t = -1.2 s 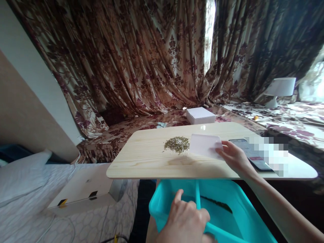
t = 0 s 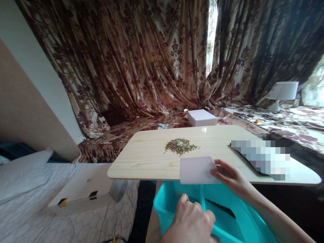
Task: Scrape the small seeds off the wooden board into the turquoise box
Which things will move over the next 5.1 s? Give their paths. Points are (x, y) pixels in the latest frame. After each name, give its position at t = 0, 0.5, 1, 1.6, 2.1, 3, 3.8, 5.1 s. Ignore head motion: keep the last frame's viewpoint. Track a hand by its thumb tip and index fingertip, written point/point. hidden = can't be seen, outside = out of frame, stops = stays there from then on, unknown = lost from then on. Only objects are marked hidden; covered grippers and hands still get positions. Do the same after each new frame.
white plastic scraper: (198, 170) (203, 148) (198, 149) (198, 149) (196, 148) (194, 147) (190, 147) (188, 151)
turquoise two-compartment box: (209, 213) (176, 210) (170, 209) (170, 209) (171, 209) (169, 209) (165, 207) (160, 209)
pile of small green seeds: (180, 146) (180, 146) (177, 146) (177, 146) (176, 146) (174, 146) (172, 145) (170, 146)
left hand: (219, 240)/(207, 225) (179, 231)/(176, 221) (172, 227)/(171, 219) (171, 227)/(171, 219) (172, 227)/(171, 219) (171, 227)/(169, 218) (168, 224)/(166, 215) (164, 222)/(161, 218)
right hand: (212, 168)/(211, 164) (213, 148)/(213, 146) (207, 149)/(207, 146) (208, 149)/(208, 146) (205, 149)/(205, 146) (202, 148)/(202, 145) (199, 147)/(198, 145) (197, 151)/(197, 148)

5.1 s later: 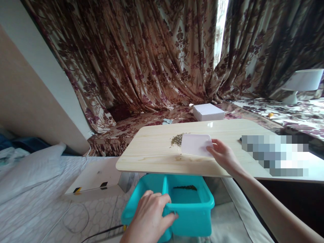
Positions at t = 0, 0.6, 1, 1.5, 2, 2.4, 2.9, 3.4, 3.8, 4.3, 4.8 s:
white plastic scraper: (196, 145) (195, 159) (218, 142) (210, 144) (207, 153) (210, 149) (202, 145) (198, 165) (217, 139) (211, 140) (213, 141)
turquoise two-compartment box: (169, 201) (169, 201) (193, 206) (217, 210) (218, 210) (218, 208) (217, 207) (216, 206) (193, 206) (183, 204) (182, 205)
pile of small green seeds: (178, 140) (186, 140) stops
left hand: (174, 213)/(170, 209) (174, 213)/(170, 208) (202, 226)/(195, 217) (230, 239)/(216, 218) (232, 239)/(216, 218) (231, 238)/(216, 217) (229, 236)/(214, 216) (227, 232)/(212, 214) (197, 236)/(192, 219) (188, 228)/(184, 217) (186, 226)/(184, 217)
right hand: (206, 146)/(206, 143) (205, 156)/(205, 153) (229, 145)/(230, 141) (219, 144)/(220, 141) (218, 153)/(217, 150) (222, 153)/(222, 149) (212, 146)/(213, 144) (212, 162)/(209, 159) (227, 140)/(228, 138) (221, 140)/(219, 137) (224, 142)/(224, 138)

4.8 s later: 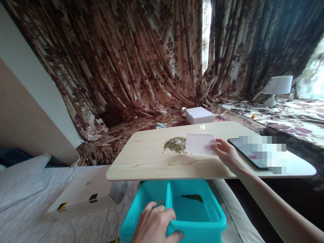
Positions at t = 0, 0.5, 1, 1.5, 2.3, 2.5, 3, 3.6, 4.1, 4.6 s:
white plastic scraper: (201, 144) (202, 145) (205, 146) (203, 147) (200, 145) (199, 146) (197, 147) (199, 148) (196, 150) (205, 147)
right hand: (210, 144)/(210, 141) (212, 146)/(211, 142) (214, 147)/(214, 144) (212, 149)/(213, 146) (209, 146)/(209, 143) (208, 146)/(208, 143) (206, 147)/(206, 145) (208, 148)/(208, 145) (205, 150)/(205, 147) (214, 149)/(214, 145)

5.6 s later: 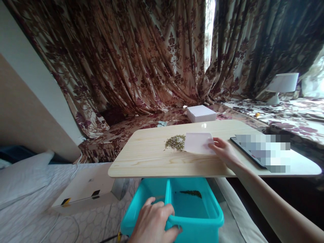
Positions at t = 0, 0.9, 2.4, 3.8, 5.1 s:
white plastic scraper: (199, 143) (199, 145) (198, 153) (196, 143) (194, 147)
left hand: (175, 229)/(174, 218) (175, 227)/(174, 220) (174, 226)/(172, 219) (182, 230)/(180, 219) (177, 229)/(175, 218)
right hand: (208, 143)/(208, 140) (208, 145)/(208, 142) (208, 151)/(207, 148) (205, 143)/(205, 141) (204, 147)/(204, 144)

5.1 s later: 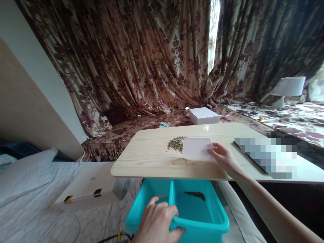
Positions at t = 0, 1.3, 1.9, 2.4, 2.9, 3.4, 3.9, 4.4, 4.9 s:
white plastic scraper: (197, 149) (195, 151) (204, 157) (211, 144) (205, 143) (203, 145) (207, 147) (205, 148) (202, 148)
turquoise two-compartment box: (176, 210) (171, 207) (174, 208) (204, 209) (207, 210) (197, 212) (182, 213) (177, 210) (176, 210)
left hand: (180, 230)/(178, 219) (173, 226)/(173, 217) (179, 225)/(176, 218) (212, 229)/(203, 219) (217, 229)/(205, 216) (202, 239)/(196, 225) (188, 240)/(183, 223) (182, 232)/(178, 220) (180, 229)/(178, 219)
right hand: (208, 149)/(208, 146) (205, 151)/(205, 149) (214, 157)/(213, 155) (222, 145)/(223, 142) (213, 144)/(213, 141) (212, 145)/(212, 142) (216, 147)/(217, 145) (214, 148)/(214, 146) (212, 148)/(212, 145)

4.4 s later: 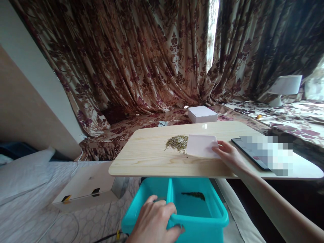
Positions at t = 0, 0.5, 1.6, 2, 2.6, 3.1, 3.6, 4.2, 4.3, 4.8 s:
white plastic scraper: (202, 146) (200, 146) (200, 152) (199, 163) (198, 144) (197, 146) (198, 147) (199, 151) stops
right hand: (211, 146)/(212, 144) (209, 146)/(209, 144) (210, 150)/(210, 148) (210, 159)/(208, 156) (208, 145)/(208, 142) (206, 145)/(206, 143) (209, 147)/(209, 145) (209, 150)/(210, 147) (210, 150)/(210, 148) (207, 151)/(208, 148)

